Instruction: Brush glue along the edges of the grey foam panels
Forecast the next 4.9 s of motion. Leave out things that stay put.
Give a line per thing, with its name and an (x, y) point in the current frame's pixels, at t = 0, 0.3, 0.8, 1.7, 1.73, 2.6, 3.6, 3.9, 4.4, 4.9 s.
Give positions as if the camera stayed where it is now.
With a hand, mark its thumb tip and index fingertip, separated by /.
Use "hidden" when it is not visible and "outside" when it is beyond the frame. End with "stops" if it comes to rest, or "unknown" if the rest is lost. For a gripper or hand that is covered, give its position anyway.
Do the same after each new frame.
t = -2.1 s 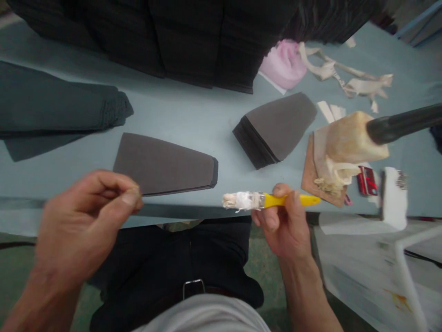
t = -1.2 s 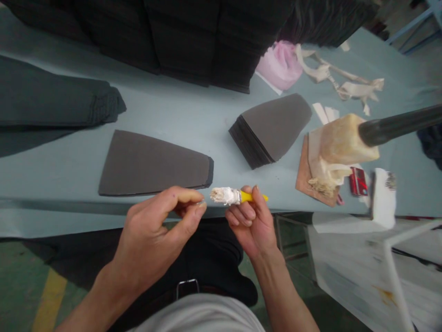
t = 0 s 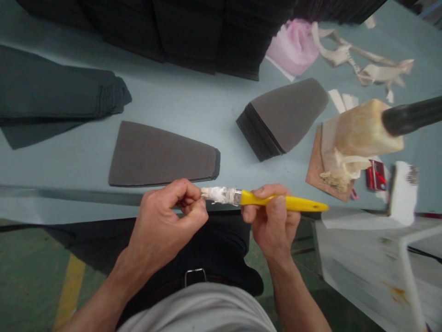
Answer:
yellow-handled glue brush: (256, 199) (381, 220) (261, 202) (259, 209) (258, 209) (256, 188) (251, 191) (250, 193) (248, 194) (246, 186)
left hand: (200, 199)/(200, 209) (154, 190)/(157, 195) (196, 206)/(203, 210) (196, 203)/(200, 208) (195, 203)/(200, 208) (204, 197)/(206, 200) (218, 193)/(211, 199) (219, 192)/(211, 204) (223, 190)/(210, 206) (221, 194)/(211, 205)
right hand: (273, 194)/(252, 198) (396, 209)/(339, 216) (286, 196)/(263, 200) (262, 213)/(249, 211) (261, 213)/(247, 212) (273, 181)/(259, 185) (269, 185)/(252, 190) (268, 188)/(250, 192) (265, 188)/(248, 193) (262, 180)/(249, 184)

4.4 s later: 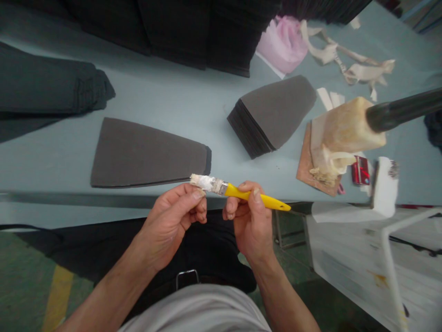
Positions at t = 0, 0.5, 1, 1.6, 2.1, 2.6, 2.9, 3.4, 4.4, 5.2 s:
yellow-handled glue brush: (238, 193) (237, 185) (236, 186) (216, 206) (234, 186) (230, 189) (240, 198) (233, 197) (225, 205) (223, 208)
left hand: (212, 190)/(200, 206) (210, 194)/(201, 205) (205, 194)/(201, 203) (203, 198)/(201, 204) (202, 199)/(200, 210) (196, 197)/(192, 198) (168, 192)/(168, 194) (172, 196)/(169, 198) (180, 194)/(179, 203) (181, 196)/(177, 207)
right hand: (254, 186)/(238, 192) (252, 178)/(240, 182) (249, 181)/(236, 183) (209, 213)/(205, 210) (247, 182)/(235, 183) (246, 177)/(235, 188) (246, 192)/(239, 195) (237, 203)/(234, 202) (219, 213)/(220, 220) (218, 218)/(215, 222)

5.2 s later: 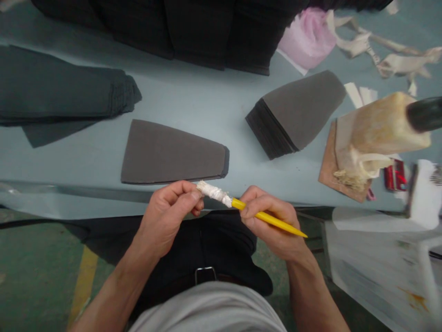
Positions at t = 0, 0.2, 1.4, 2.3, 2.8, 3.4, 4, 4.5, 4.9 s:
yellow-handled glue brush: (246, 207) (251, 207) (261, 197) (264, 191) (264, 195) (259, 196) (253, 199) (256, 196) (254, 201)
left hand: (203, 193)/(198, 204) (204, 199)/(196, 210) (213, 202)/(216, 203) (204, 197)/(205, 204) (216, 197)/(221, 200) (212, 201)/(218, 204) (181, 192)/(184, 194) (193, 198)/(191, 201) (198, 197)/(198, 198)
right hand: (240, 217)/(238, 221) (251, 216)/(247, 214) (273, 195)/(261, 195) (277, 192)/(266, 191) (278, 193)/(267, 194) (270, 195)/(260, 195) (268, 201)/(262, 199) (264, 204)/(256, 197) (261, 210)/(255, 204)

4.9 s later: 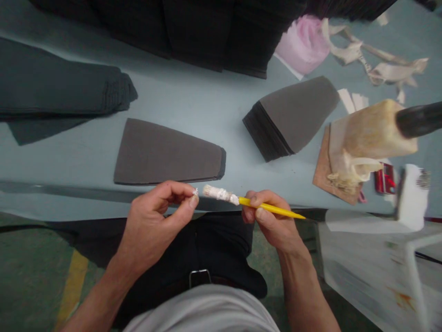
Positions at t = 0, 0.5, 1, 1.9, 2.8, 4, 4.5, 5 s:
yellow-handled glue brush: (250, 203) (249, 205) (247, 206) (243, 210) (240, 214) (238, 228) (235, 238) (262, 220)
left hand: (194, 199)/(194, 200) (195, 197)/(194, 196) (196, 197)/(196, 197) (197, 197)/(197, 198) (196, 195)/(194, 197) (198, 201)/(189, 199) (181, 208)/(186, 211) (139, 191)/(135, 190)
right hand: (256, 213)/(251, 206) (250, 220)/(246, 215) (250, 219)/(246, 215) (239, 222)/(235, 219) (234, 225)/(228, 226) (236, 235)/(222, 247) (233, 241)/(228, 260) (261, 236)/(276, 254)

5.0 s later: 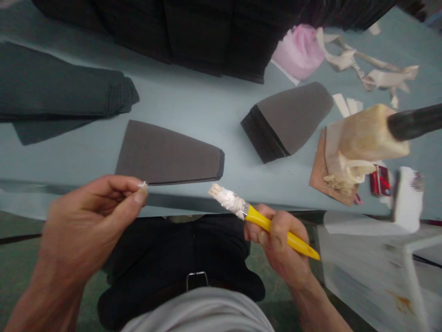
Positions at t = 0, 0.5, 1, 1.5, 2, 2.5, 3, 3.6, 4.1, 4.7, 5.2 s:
yellow-handled glue brush: (258, 219) (256, 202) (256, 201) (252, 204) (250, 211) (250, 215) (259, 211) (280, 221) (324, 251) (276, 261) (267, 250)
left hand: (139, 190)/(135, 190) (199, 198)/(195, 207) (217, 198)/(212, 217) (214, 203)/(205, 224) (232, 219)/(231, 230) (232, 219)/(229, 226) (178, 189)/(180, 208) (233, 214)/(213, 225) (230, 227)/(218, 242) (203, 261)/(215, 242) (217, 271)/(230, 251)
right hand: (257, 234)/(272, 252) (267, 198)/(262, 202) (259, 195)/(260, 211) (252, 198)/(256, 210) (250, 199)/(250, 207) (257, 202)/(252, 210) (265, 200)/(262, 205) (289, 211)/(282, 215) (347, 260)/(316, 250) (245, 270)/(240, 258) (247, 259)/(236, 257)

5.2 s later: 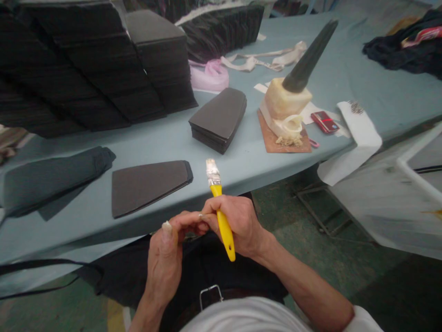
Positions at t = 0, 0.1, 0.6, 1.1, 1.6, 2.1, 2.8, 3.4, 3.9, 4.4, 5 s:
yellow-handled glue brush: (220, 206) (222, 210) (217, 223) (190, 216) (182, 210) (184, 211) (190, 216) (199, 207) (205, 214) (202, 214) (203, 218)
left hand: (169, 221)/(200, 221) (165, 216)/(203, 220) (158, 221)/(193, 222) (161, 220)/(184, 228) (167, 219)/(182, 219) (168, 220)/(182, 218) (177, 225)/(191, 228) (156, 222)/(185, 215) (161, 218)/(178, 218) (174, 225)/(179, 221) (179, 224)/(186, 226)
right hand: (200, 214)/(202, 221) (205, 213)/(207, 221) (187, 231)/(200, 244) (166, 222)/(168, 216) (173, 217)/(167, 218) (172, 218)/(170, 218) (182, 219)/(180, 223) (183, 207)/(182, 211) (190, 214)/(193, 222) (183, 219)/(185, 216) (185, 222)/(187, 221)

